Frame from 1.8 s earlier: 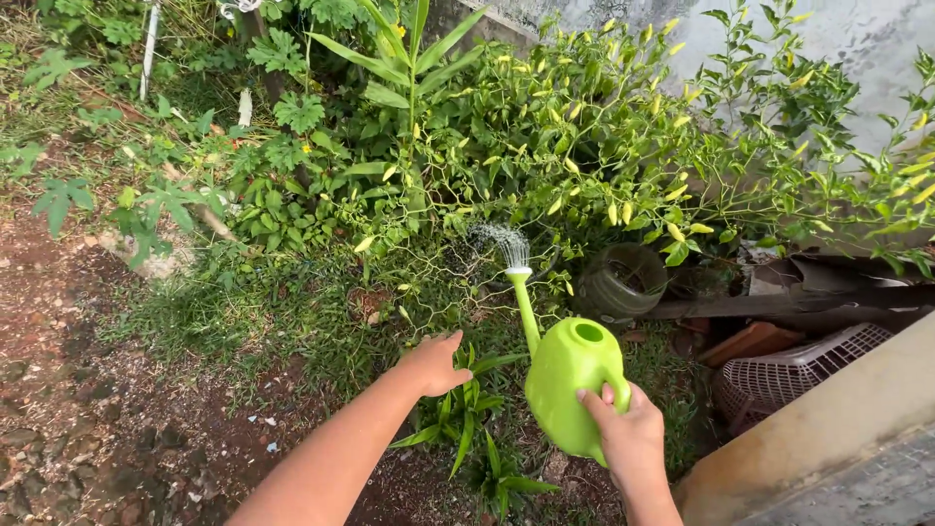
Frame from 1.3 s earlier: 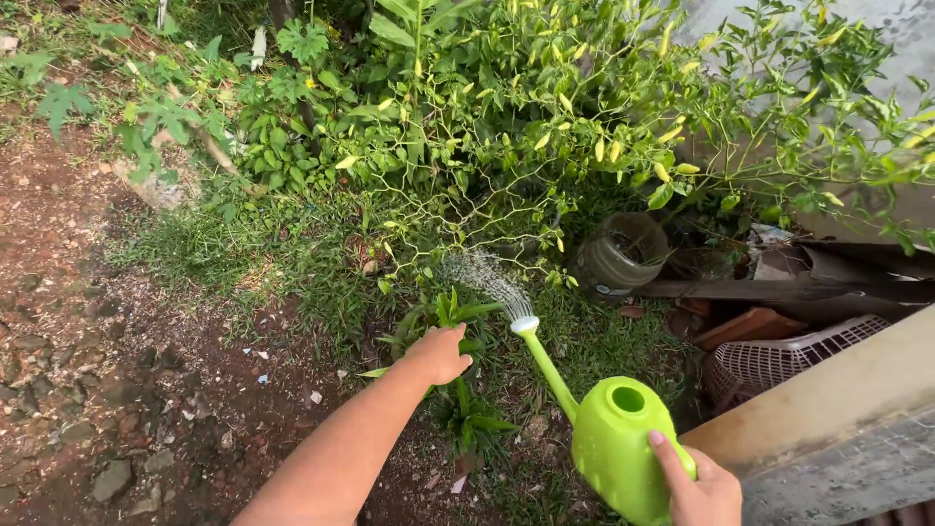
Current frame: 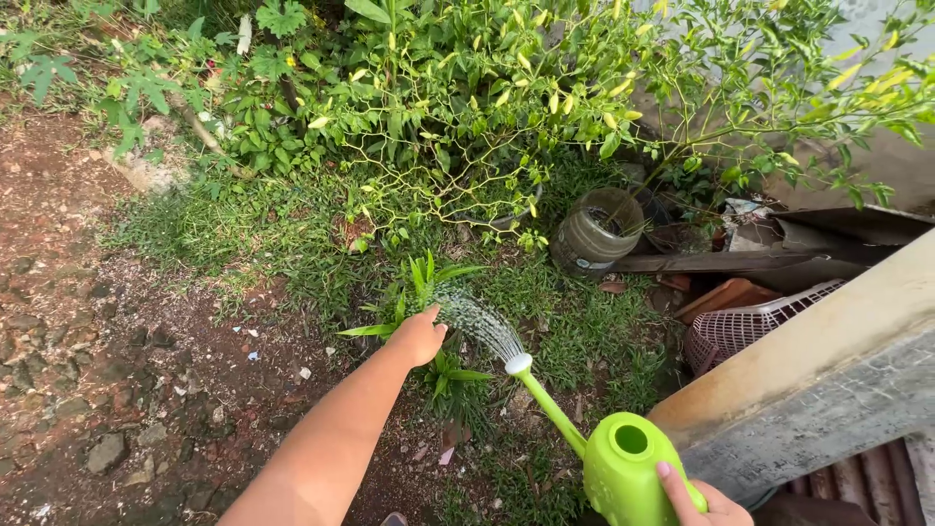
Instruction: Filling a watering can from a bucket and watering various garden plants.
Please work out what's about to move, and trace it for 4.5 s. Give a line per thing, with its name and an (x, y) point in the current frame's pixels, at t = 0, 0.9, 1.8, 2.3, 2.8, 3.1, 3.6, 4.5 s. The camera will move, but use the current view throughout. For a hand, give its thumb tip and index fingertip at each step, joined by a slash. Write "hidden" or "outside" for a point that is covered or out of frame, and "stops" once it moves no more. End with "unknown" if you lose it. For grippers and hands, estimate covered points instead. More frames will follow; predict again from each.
lime green watering can: (631, 473) (610, 433) (419, 246) (381, 188) (365, 94) (343, 40) (326, 26) outside
left hand: (441, 326)/(435, 303) (428, 298)/(413, 273) (223, 174)/(218, 147) (238, 137)/(243, 115) (288, 85)/(295, 68) (264, 55)/(269, 39) (259, 42)/(267, 24) (272, 28)/(282, 4)
right hand: (660, 467)/(665, 512) (638, 418)/(638, 436) (431, 235)/(437, 251) (397, 169)/(413, 181) (387, 79)/(381, 89) (365, 21)/(360, 31) outside/(341, 14) outside

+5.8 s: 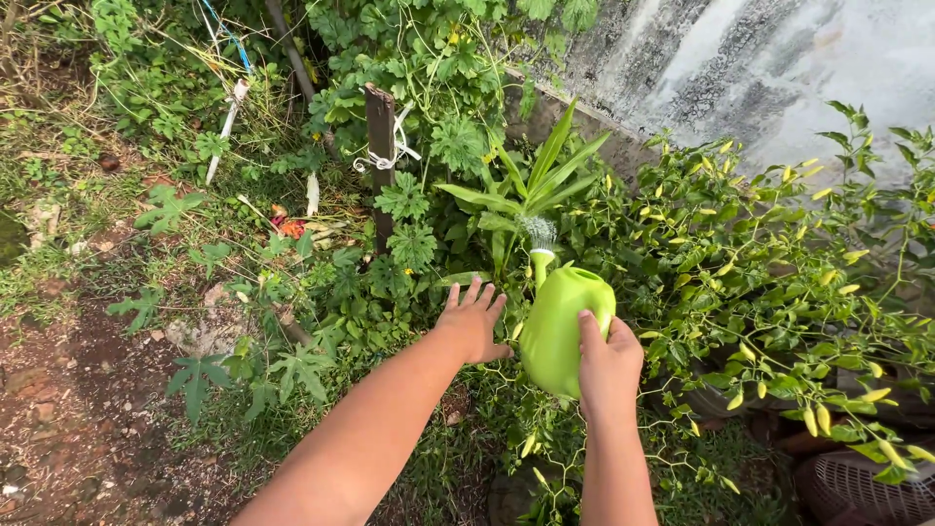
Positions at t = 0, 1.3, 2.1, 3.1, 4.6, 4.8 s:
lime green watering can: (567, 332) (560, 323) (430, 377) (416, 379) (408, 399) (411, 391)
left hand: (514, 350)/(502, 297) (493, 343)/(481, 296) (376, 357)/(358, 310) (331, 359)/(308, 318) (295, 380)/(269, 334) (293, 378)/(267, 331)
right hand: (585, 316)/(584, 323) (562, 322)/(575, 322) (436, 376)/(452, 385) (419, 376)/(433, 387) (412, 399)/(429, 406) (414, 394)/(428, 400)

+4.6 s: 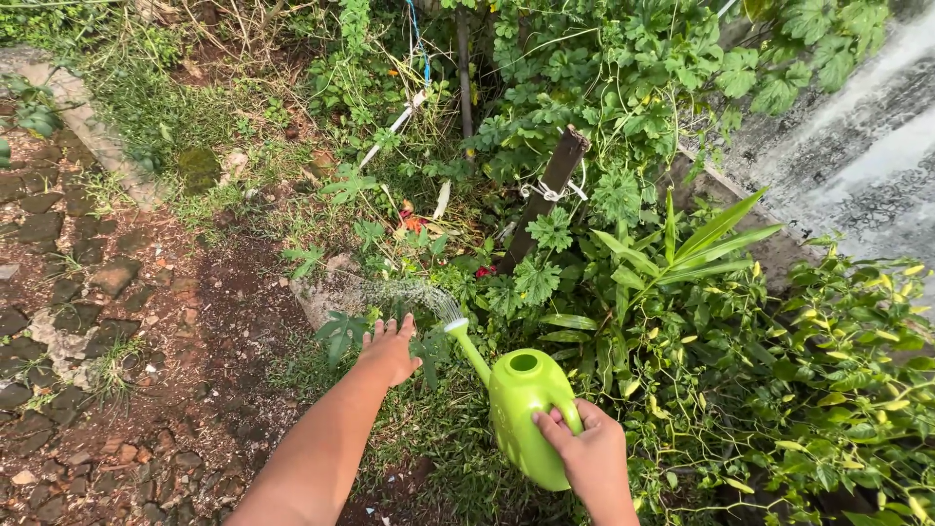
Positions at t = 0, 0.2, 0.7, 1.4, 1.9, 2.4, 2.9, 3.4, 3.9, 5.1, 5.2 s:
lime green watering can: (533, 415) (538, 409) (530, 411) (506, 414) (478, 417) (467, 395) (433, 398) (459, 397) (487, 399) (440, 388) (417, 382)
left hand: (419, 361)/(408, 313) (419, 358)/(407, 310) (422, 354)/(410, 308) (417, 346)/(407, 301) (403, 342)/(399, 300) (393, 330)/(390, 283) (381, 325)/(378, 282) (384, 325)/(384, 280) (401, 330)/(398, 284) (361, 327)/(354, 282) (348, 324)/(339, 281)
right hand: (538, 416)/(551, 429) (541, 412)/(551, 423) (536, 408)/(552, 425) (513, 412)/(526, 426) (484, 417)/(496, 433) (471, 392)/(482, 413) (440, 393)/(451, 409) (464, 392)/(474, 411) (494, 395)/(506, 413) (446, 381)/(459, 401) (423, 373)/(433, 389)

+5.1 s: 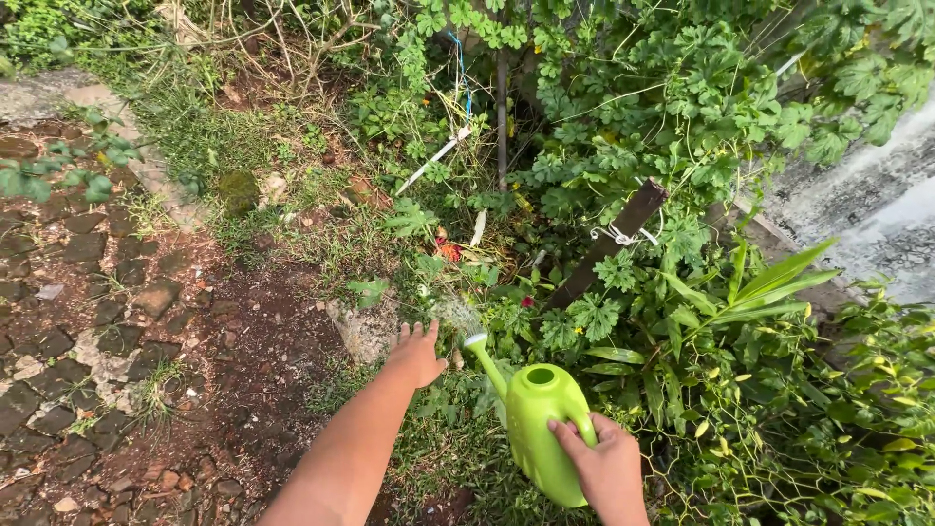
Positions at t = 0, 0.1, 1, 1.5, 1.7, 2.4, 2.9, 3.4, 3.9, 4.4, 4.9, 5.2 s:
lime green watering can: (548, 431) (526, 425) (478, 370) (480, 341) (505, 348) (533, 378) (575, 410) (625, 425) (626, 435) (618, 447) (661, 436) (639, 448)
left hand: (445, 363)/(434, 318) (432, 360)/(420, 316) (384, 336)/(366, 294) (392, 338)/(377, 295) (402, 341)/(389, 299) (438, 347)/(426, 303) (477, 361)/(464, 320) (507, 377)/(492, 333) (503, 384)/(487, 339) (505, 386)/(488, 340) (522, 386)/(504, 340) (524, 386)/(506, 340)
right hand: (554, 425)/(568, 444) (533, 417)/(542, 432) (479, 366)/(494, 373) (481, 335)/(500, 348) (504, 344)/(520, 355) (535, 374)/(552, 388) (580, 405)/(602, 418) (624, 422)/(641, 436) (626, 431)/(646, 443) (620, 439)/(638, 449) (659, 431)/(674, 443) (638, 442)/(659, 450)

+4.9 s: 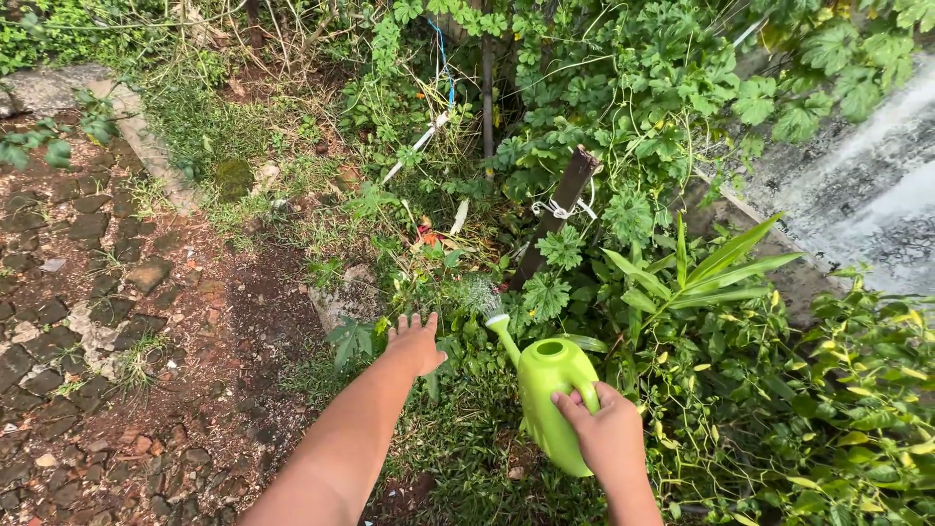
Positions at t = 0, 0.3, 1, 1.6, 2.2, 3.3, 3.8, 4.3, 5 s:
lime green watering can: (560, 403) (531, 413) (465, 304) (442, 355) (481, 388) outside outside outside outside
left hand: (444, 356)/(434, 311) (446, 356)/(435, 311) (379, 330)/(369, 296) (351, 326)/(347, 286) (392, 350)/(399, 306) outside/(616, 525) outside outside outside
right hand: (557, 398)/(572, 411) (530, 406)/(551, 416) (463, 299)/(480, 302) (441, 342)/(455, 351) (483, 373)/(498, 393) outside outside outside unknown

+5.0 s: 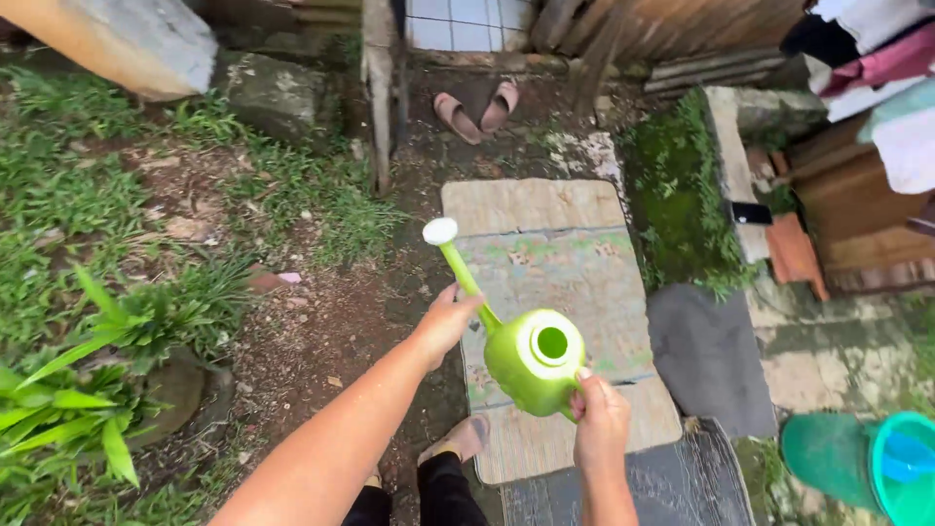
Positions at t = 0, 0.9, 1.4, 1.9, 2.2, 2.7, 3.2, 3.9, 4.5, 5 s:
lime green watering can: (535, 361) (869, 471) outside outside outside outside (920, 425) (920, 434) (918, 439) (916, 446)
blue plastic water dipper: (909, 457) (909, 457) (909, 457) (909, 457) (909, 457) (909, 457) (908, 450) (873, 460) (926, 487) outside
left hand: (480, 294)/(460, 283) (926, 411)/(853, 370) outside outside outside outside (901, 433)/(891, 419) (898, 437)/(893, 430) (899, 447)/(892, 433) (905, 452)/(894, 435)
right hand: (583, 376)/(587, 411) outside outside outside outside (866, 461)/(857, 468) (855, 438)/(843, 448) (839, 467)/(829, 473) (898, 497)/(894, 500) outside

